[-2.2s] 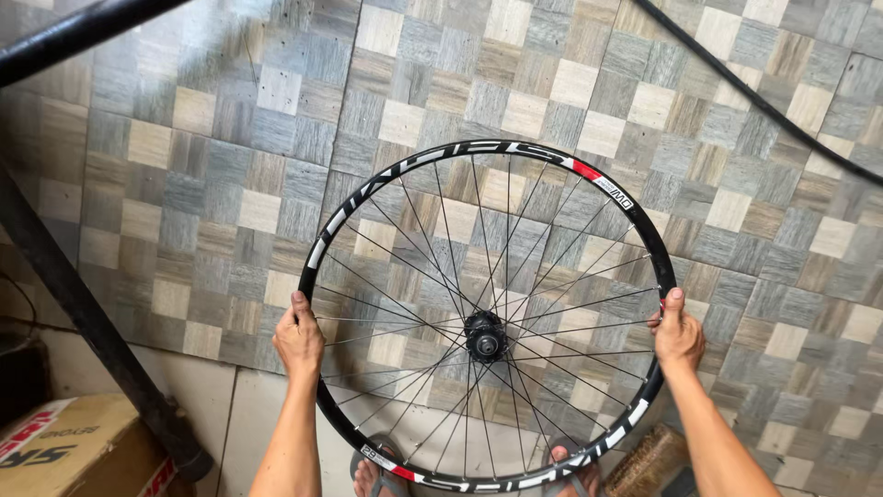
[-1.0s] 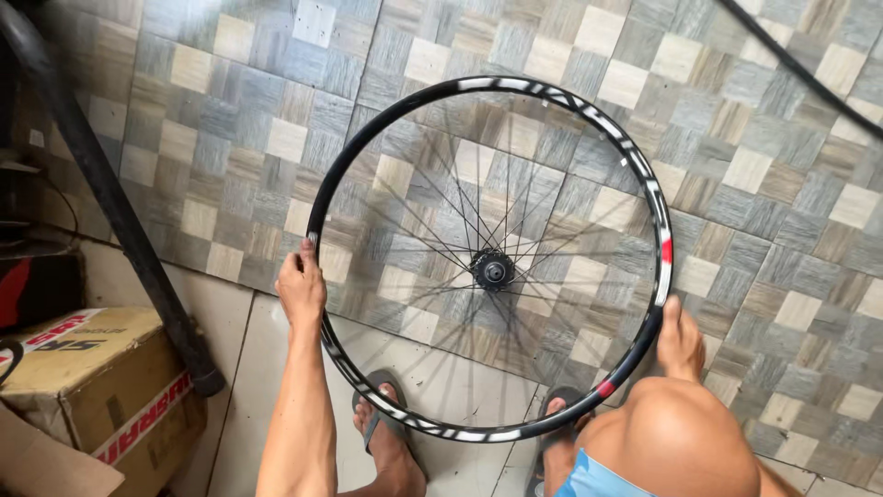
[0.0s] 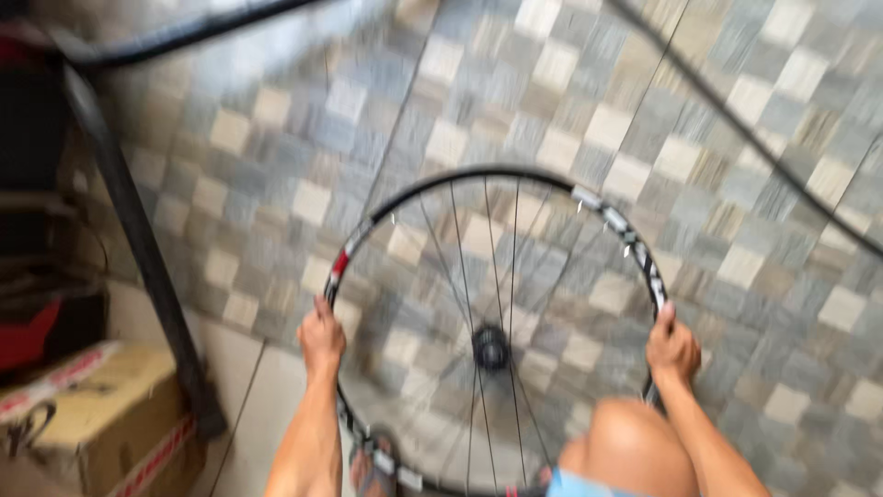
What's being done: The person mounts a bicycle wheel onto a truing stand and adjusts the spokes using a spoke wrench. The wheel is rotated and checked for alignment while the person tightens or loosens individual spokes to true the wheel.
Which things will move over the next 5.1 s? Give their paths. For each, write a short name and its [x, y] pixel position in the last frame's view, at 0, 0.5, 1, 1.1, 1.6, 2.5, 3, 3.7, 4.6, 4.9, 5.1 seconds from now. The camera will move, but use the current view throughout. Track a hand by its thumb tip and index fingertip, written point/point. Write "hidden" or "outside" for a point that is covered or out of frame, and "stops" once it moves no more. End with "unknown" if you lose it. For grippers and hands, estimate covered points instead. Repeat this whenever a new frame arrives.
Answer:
black bicycle wheel with red and white decals: [491, 341] [498, 328] [502, 336] [504, 339] [505, 344] [509, 353] [492, 313] [511, 228] [516, 318] stops
left hand: [319, 293]/[331, 315] [313, 290]/[316, 301] [323, 316]/[333, 330] [324, 314]/[335, 330] [330, 310]/[342, 333] [341, 284]/[342, 297] [286, 266]/[319, 291] [179, 199]/[212, 185] [337, 278]/[351, 300] [330, 281]/[351, 316] [333, 279]/[347, 316]
right hand: [667, 309]/[661, 324] [656, 349]/[656, 365] [655, 244]/[666, 260] [664, 251]/[670, 266] [675, 278]/[674, 289] [679, 310]/[681, 323] [671, 274]/[672, 277] [862, 152]/[837, 135] [707, 264]/[694, 292] [702, 269]/[697, 287] [700, 273]/[699, 292]

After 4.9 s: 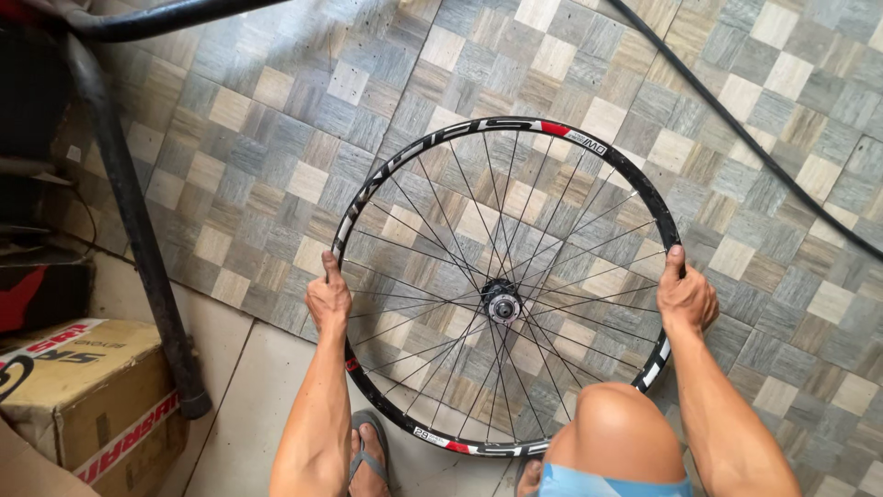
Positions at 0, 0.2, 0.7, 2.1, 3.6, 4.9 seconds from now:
black bicycle wheel with red and white decals: [502, 297] [503, 295] [502, 299] [492, 298] [499, 272] [512, 244]
left hand: [327, 250]/[344, 291] [329, 249]/[340, 291] [333, 253]/[343, 286] [324, 260]/[335, 291] [334, 276]/[334, 290] [332, 218]/[352, 245]
right hand: [675, 248]/[671, 271] [673, 253]/[673, 276] [679, 268]/[677, 285] [661, 237]/[658, 264] [674, 256]/[685, 265] [691, 179]/[687, 189]

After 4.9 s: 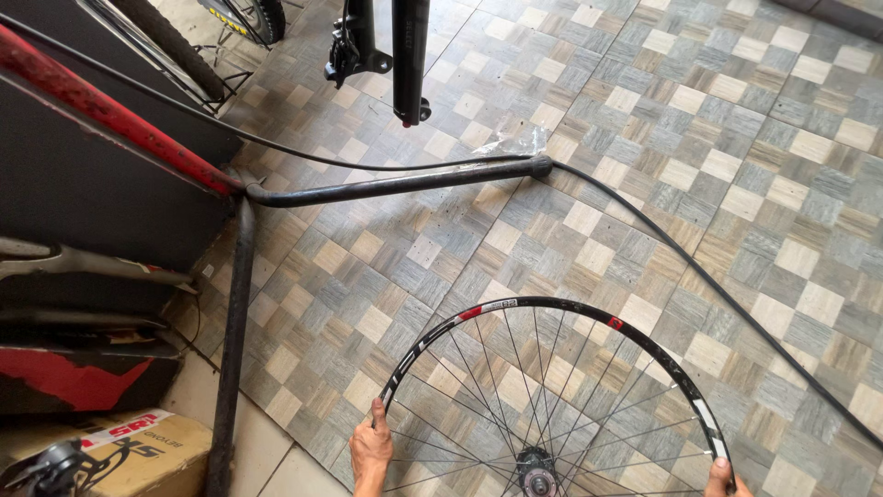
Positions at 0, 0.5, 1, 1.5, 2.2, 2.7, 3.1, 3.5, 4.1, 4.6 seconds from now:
black bicycle wheel with red and white decals: [541, 463] [550, 447] [580, 486] outside outside outside hidden hidden hidden hidden
left hand: [378, 398]/[384, 428] [390, 381]/[394, 416] [383, 386]/[396, 417] outside/[371, 442] outside outside unknown
right hand: [715, 433]/[713, 441] [717, 418]/[725, 433] outside outside unknown

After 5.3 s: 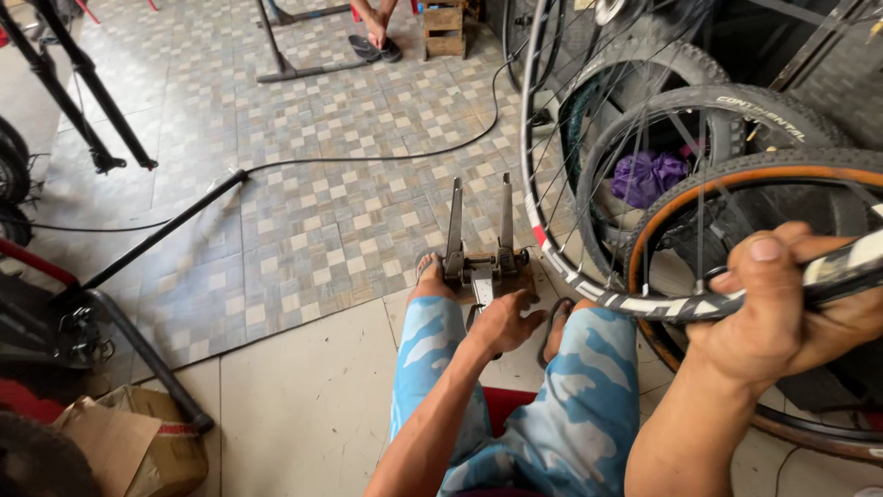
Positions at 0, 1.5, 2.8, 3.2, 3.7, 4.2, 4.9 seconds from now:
black bicycle wheel with red and white decals: [676, 83] [499, 122] [485, 178] stops
small black spoke wrench: hidden hidden hidden hidden hidden [528, 301] [525, 265]
left hand: [543, 314]/[535, 297] [509, 230]/[506, 234] [464, 258]/[455, 249] [462, 259]/[456, 251] [459, 265]/[455, 261] [459, 266]/[459, 262] [467, 263]/[468, 259]
right hand: [770, 236]/[770, 264] [499, 181]/[510, 190] [521, 274]/[524, 270] [509, 267]/[512, 275] [514, 270]/[518, 288] [534, 282]/[530, 286] [525, 266]/[521, 259]

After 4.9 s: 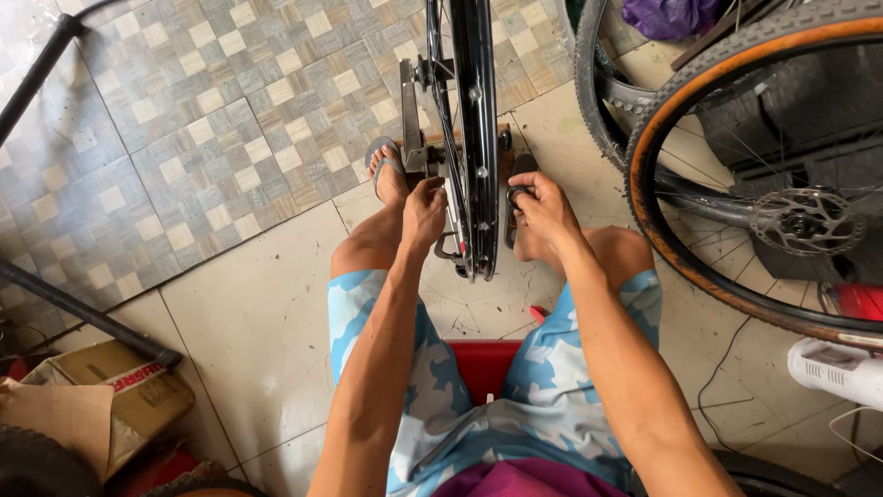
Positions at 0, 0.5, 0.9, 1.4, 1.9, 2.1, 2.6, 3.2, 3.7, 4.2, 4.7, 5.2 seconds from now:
small black spoke wrench: [516, 193] hidden hidden hidden hidden hidden [517, 203] [531, 217] [531, 219] [526, 218] [516, 213] [507, 206]
left hand: [440, 190]/[441, 181] [432, 206]/[432, 199] [431, 200]/[432, 193] [429, 197]/[431, 188] [430, 208]/[436, 196] [432, 208]/[436, 196] [446, 192]/[450, 179] [447, 195]/[442, 183] [418, 133]/[413, 110] [435, 195]/[431, 188] [436, 206]/[428, 201] [430, 211]/[424, 208]
right hand: [517, 196]/[510, 183] [498, 234]/[512, 240] [467, 259]/[481, 260] [475, 277]/[488, 275] [474, 273]/[485, 268] [474, 254]/[484, 248] [510, 209]/[514, 196] [521, 219]/[523, 209] [518, 218]/[522, 208] [515, 217]/[518, 207] [503, 211]/[504, 201] [495, 207]/[494, 191]

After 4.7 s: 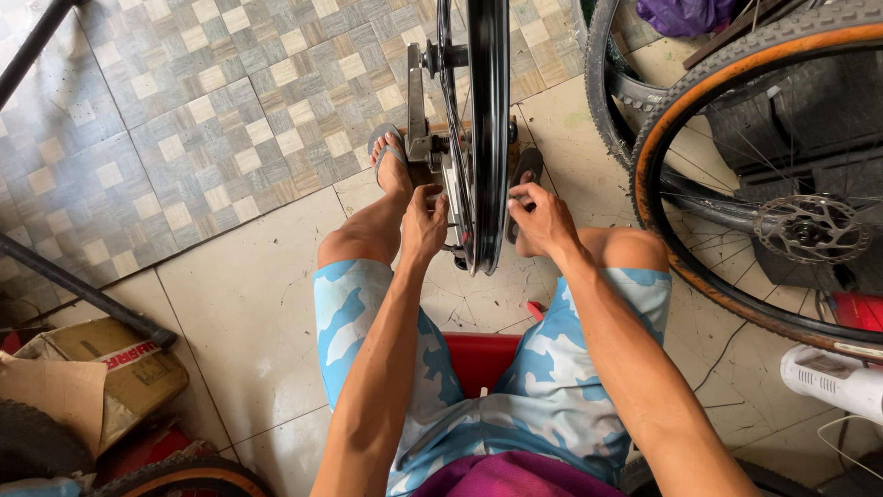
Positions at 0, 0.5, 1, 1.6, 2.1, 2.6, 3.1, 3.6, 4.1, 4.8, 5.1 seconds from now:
black bicycle wheel with red and white decals: [472, 90] [472, 90] [472, 90] [460, 73] [461, 78] [435, 81] [446, 86] [460, 78] [442, 76] stops
small black spoke wrench: [526, 206] [517, 198] [500, 217] [496, 210] [494, 199] [490, 198] [488, 200] [477, 214] [467, 220] stops
left hand: [444, 195]/[436, 189] [437, 200]/[431, 196] [442, 203]/[433, 196] [471, 189]/[445, 169] [396, 147]/[417, 148] [428, 207]/[430, 202] [440, 198]/[431, 178] [470, 176]/[452, 158] [452, 204]/[448, 198] [457, 212]/[459, 208] [458, 220]/[460, 227]
right hand: [512, 204]/[514, 193] [505, 198]/[504, 182] [502, 215]/[503, 200] [497, 211]/[498, 205] [495, 201]/[499, 198] [488, 203]/[498, 200] [485, 206]/[498, 203] [473, 223]/[485, 221] [468, 225]/[475, 227] [457, 232]/[471, 231] [461, 233]/[466, 228]

